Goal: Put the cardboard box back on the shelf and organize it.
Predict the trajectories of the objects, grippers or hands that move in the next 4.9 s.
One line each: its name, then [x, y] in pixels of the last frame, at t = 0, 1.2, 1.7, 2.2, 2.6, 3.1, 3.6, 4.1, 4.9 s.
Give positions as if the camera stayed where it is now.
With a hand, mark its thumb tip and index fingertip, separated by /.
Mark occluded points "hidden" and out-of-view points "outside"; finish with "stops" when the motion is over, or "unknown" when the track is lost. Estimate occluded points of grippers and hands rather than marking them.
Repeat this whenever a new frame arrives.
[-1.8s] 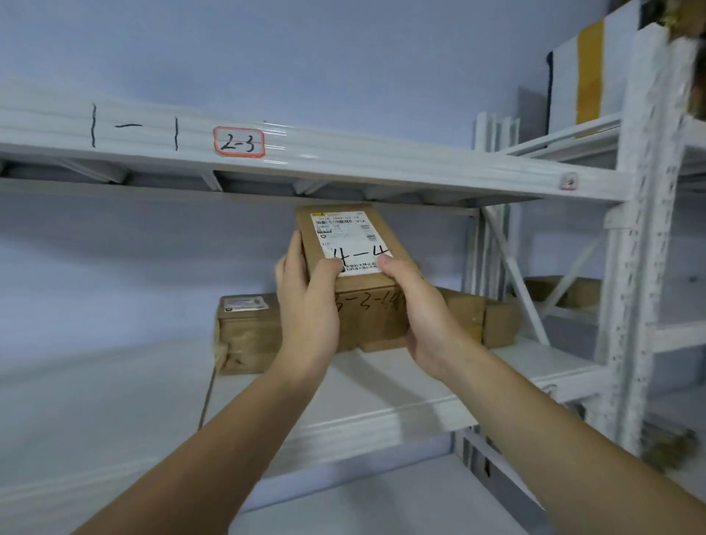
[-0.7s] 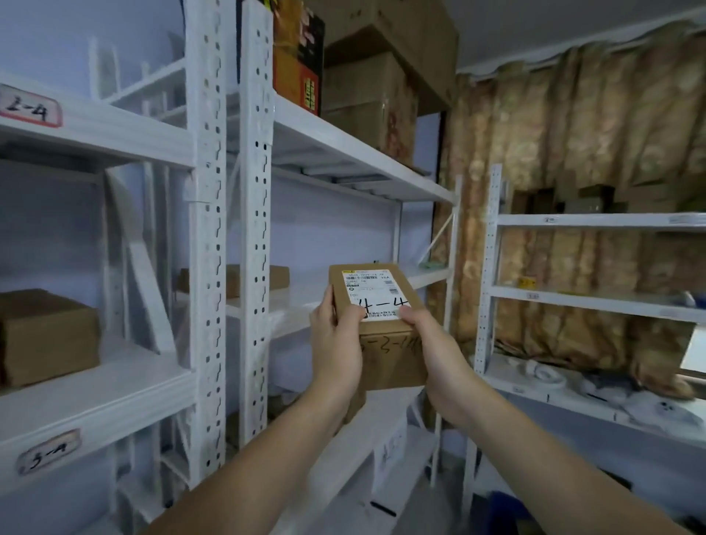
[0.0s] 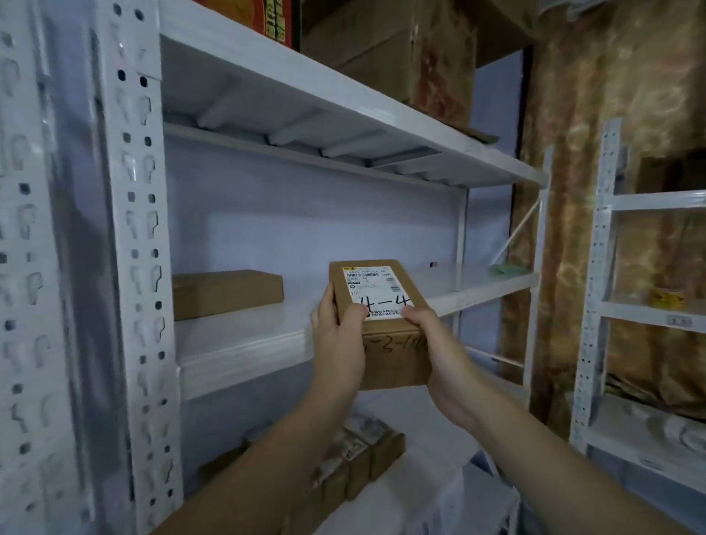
cardboard box with white label marked 4-4: [381, 323] [211, 260] [196, 260] [188, 259] stops
left hand: [364, 298]/[351, 271] [191, 227]/[167, 241] [181, 218]/[160, 240] [239, 227]/[202, 217] [304, 309]/[282, 283] [231, 471]/[169, 447] unknown
right hand: [401, 305]/[383, 302] [221, 226]/[211, 252] [200, 243]/[197, 258] [256, 243]/[257, 230] [317, 308]/[296, 287] [259, 441]/[197, 384] unknown

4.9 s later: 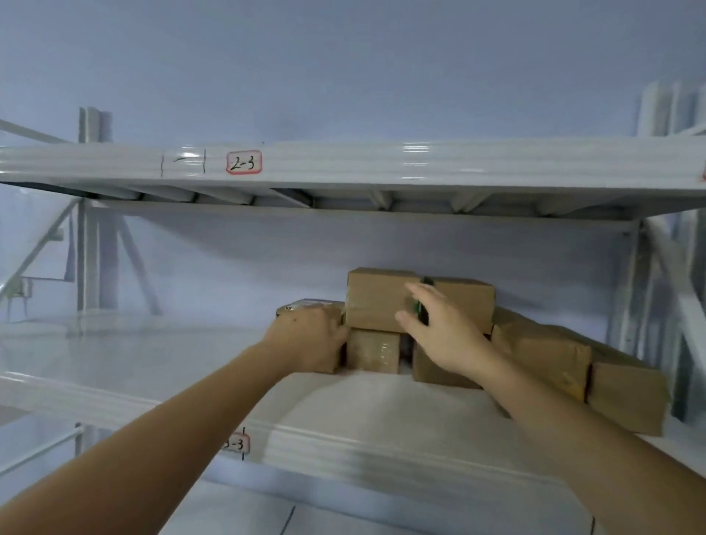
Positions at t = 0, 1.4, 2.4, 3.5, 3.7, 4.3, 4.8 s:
plain cardboard box with green tape patch: [382, 300] [353, 297] hidden outside outside outside outside
left hand: [342, 327]/[337, 322] [320, 278]/[334, 276] unknown
right hand: [399, 312]/[406, 281] [398, 286]/[397, 260] unknown

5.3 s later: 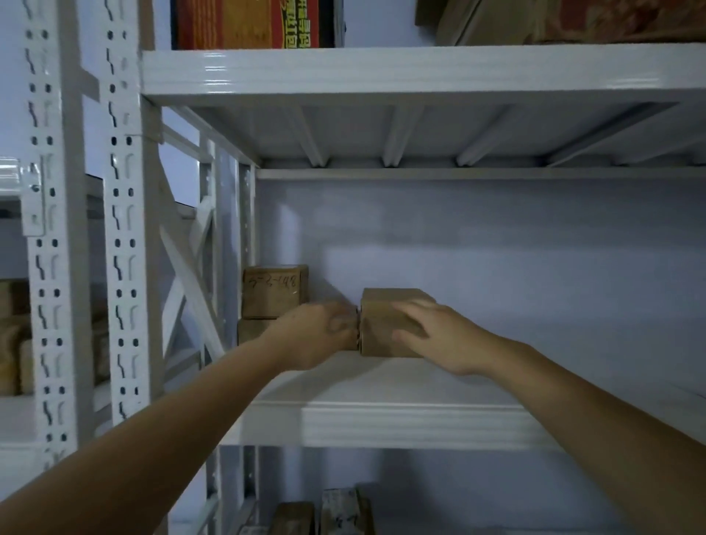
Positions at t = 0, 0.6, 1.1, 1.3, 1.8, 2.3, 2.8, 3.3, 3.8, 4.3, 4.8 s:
left hand: [355, 326]/[351, 312] [104, 469]/[113, 423] outside unknown
right hand: [392, 332]/[394, 304] [146, 458]/[158, 399] outside outside outside outside outside outside outside outside outside

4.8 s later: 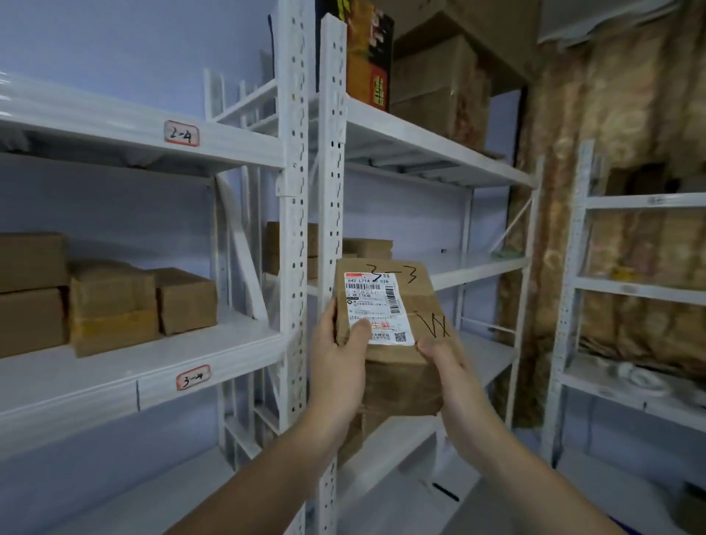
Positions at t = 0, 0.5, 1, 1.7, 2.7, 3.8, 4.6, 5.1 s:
taped cardboard box with shipping label marked 3-3: [389, 336] [435, 279] [428, 257] [380, 226] [373, 225] stops
left hand: [367, 317]/[360, 289] [421, 262]/[407, 249] [423, 250]/[408, 236] [380, 201]/[359, 212] [367, 206]/[354, 216] [407, 288]/[382, 276] [339, 498]/[256, 469] outside
right hand: [418, 339]/[421, 312] [454, 277]/[452, 264] [444, 252]/[440, 245] [388, 206]/[379, 215] [384, 208]/[372, 220] [408, 287]/[385, 272] [336, 459]/[269, 427] outside

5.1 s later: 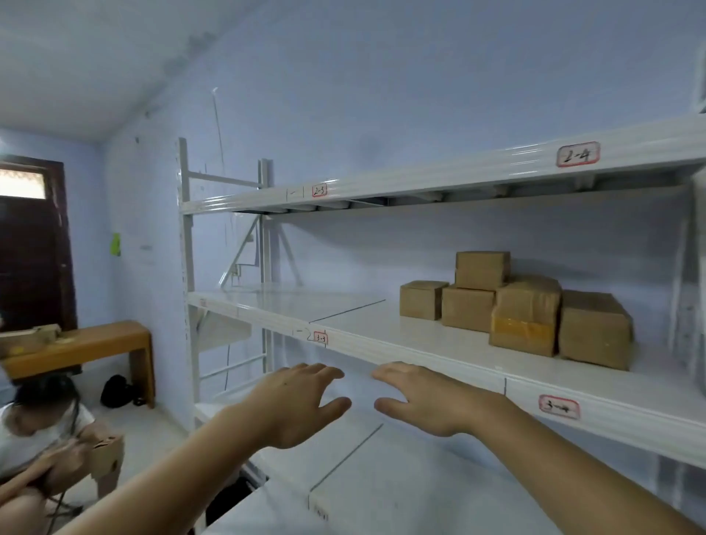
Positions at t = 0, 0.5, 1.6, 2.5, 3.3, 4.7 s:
small narrow plain cardboard box: [424, 299] [424, 299] [404, 266] outside hidden outside
left hand: [352, 398]/[344, 368] [372, 326]/[372, 313] [387, 257]/[397, 252] [665, 377]/[687, 317] unknown
right hand: [376, 401]/[372, 368] [392, 325]/[397, 311] [399, 264]/[415, 268] outside unknown

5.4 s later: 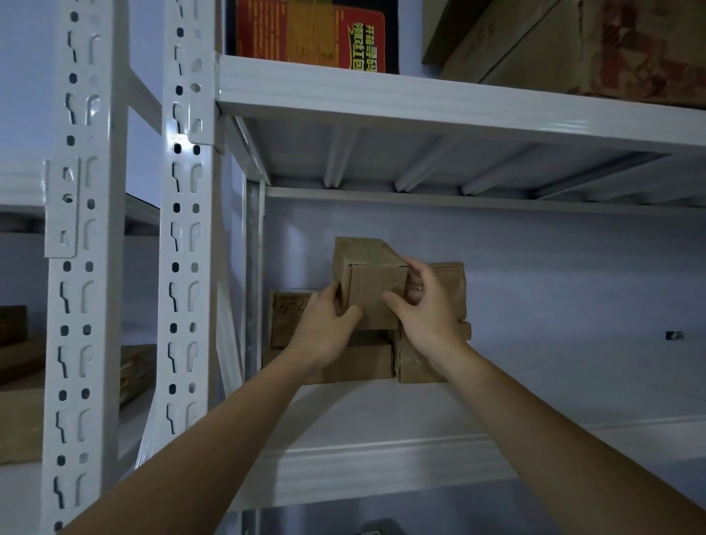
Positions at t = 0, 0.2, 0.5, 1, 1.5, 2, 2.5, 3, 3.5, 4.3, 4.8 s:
small narrow plain cardboard box: [371, 283] [372, 286] [367, 311] [361, 319] [360, 315] [360, 315] [360, 315] hidden hidden hidden hidden
small cardboard box with handwritten 2-2: [12, 325] [12, 325] [12, 325] [12, 325] [12, 325] [12, 325] [12, 325] [12, 325] [12, 325] outside outside
left hand: [366, 301]/[357, 283] [367, 302]/[359, 288] [358, 315]/[347, 311] [345, 324]/[329, 347] [344, 357]/[327, 372] [300, 471]/[288, 425] outside unknown
right hand: [383, 293]/[399, 257] [385, 293]/[401, 257] [381, 311]/[395, 285] [370, 335]/[372, 320] [359, 361]/[361, 335] [314, 471]/[306, 408] outside unknown

